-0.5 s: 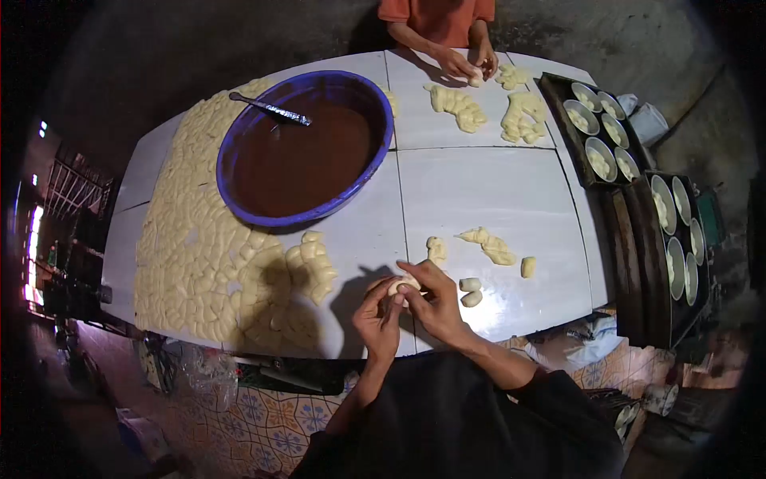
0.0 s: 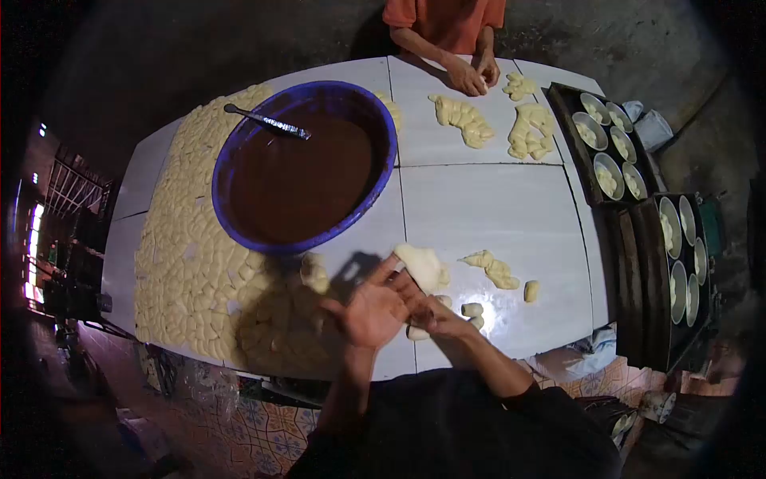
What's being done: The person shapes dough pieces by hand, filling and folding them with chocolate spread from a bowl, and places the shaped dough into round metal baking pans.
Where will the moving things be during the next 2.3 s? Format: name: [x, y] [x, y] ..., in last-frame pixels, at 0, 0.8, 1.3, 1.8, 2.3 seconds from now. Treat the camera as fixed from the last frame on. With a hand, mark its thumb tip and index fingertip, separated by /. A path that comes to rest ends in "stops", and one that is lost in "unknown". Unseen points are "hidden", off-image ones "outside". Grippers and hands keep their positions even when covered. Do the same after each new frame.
chocolate-filled dough piece: [420, 266] [397, 273] [433, 324] [470, 295] [473, 300]
small oblong dough piece: [531, 291] [531, 291] [531, 291] [531, 291] [497, 300]
left hand: [320, 286]/[398, 246] [378, 276]/[381, 264] [429, 319]/[420, 309] [420, 313]/[412, 294] [433, 321]/[434, 311]
right hand: [431, 318]/[404, 259] [411, 287]/[408, 270] [436, 325]/[430, 309] [474, 306]/[467, 290] [492, 304]/[492, 287]

